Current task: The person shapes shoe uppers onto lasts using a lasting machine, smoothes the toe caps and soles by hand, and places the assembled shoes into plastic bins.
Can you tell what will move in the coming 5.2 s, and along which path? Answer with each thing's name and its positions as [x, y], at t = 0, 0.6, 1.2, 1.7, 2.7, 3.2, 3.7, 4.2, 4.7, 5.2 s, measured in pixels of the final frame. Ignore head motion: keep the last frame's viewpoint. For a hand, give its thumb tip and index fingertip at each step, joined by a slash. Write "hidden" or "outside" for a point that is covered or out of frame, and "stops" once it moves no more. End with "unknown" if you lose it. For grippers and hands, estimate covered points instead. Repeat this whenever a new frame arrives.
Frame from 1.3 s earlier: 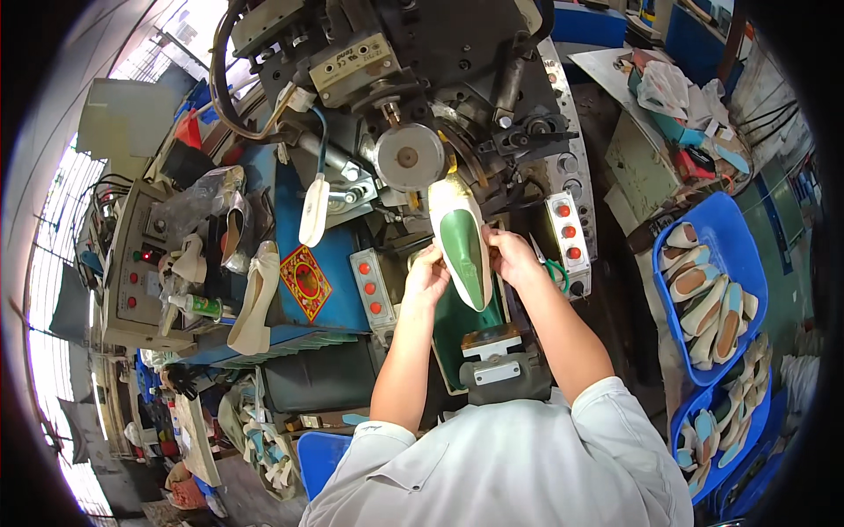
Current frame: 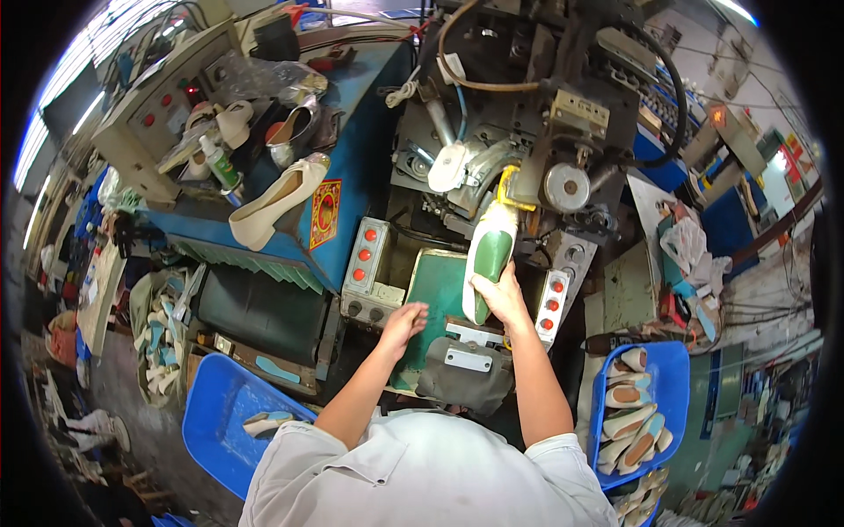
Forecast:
cream shoe on green last: [489, 260] [484, 259] [479, 267] [480, 260] [481, 257] [482, 310] [512, 363] [519, 376] [502, 389] [481, 399]
left hand: [418, 304]/[426, 307] [392, 365]/[398, 363] [383, 404]/[390, 400] [380, 386]/[387, 383] [364, 372]/[371, 370] [464, 314]/[445, 283] [519, 367]/[514, 336] [527, 379]/[524, 353] [503, 391]/[491, 364] [481, 400]/[472, 370]
right hand: [473, 277]/[497, 255] [464, 279]/[472, 264] [460, 277]/[462, 269] [464, 280]/[469, 264] [507, 250]/[483, 248] [489, 314]/[482, 310] [528, 361]/[529, 331] [535, 380]/[534, 351] [500, 395]/[485, 373] [487, 413]/[458, 380]

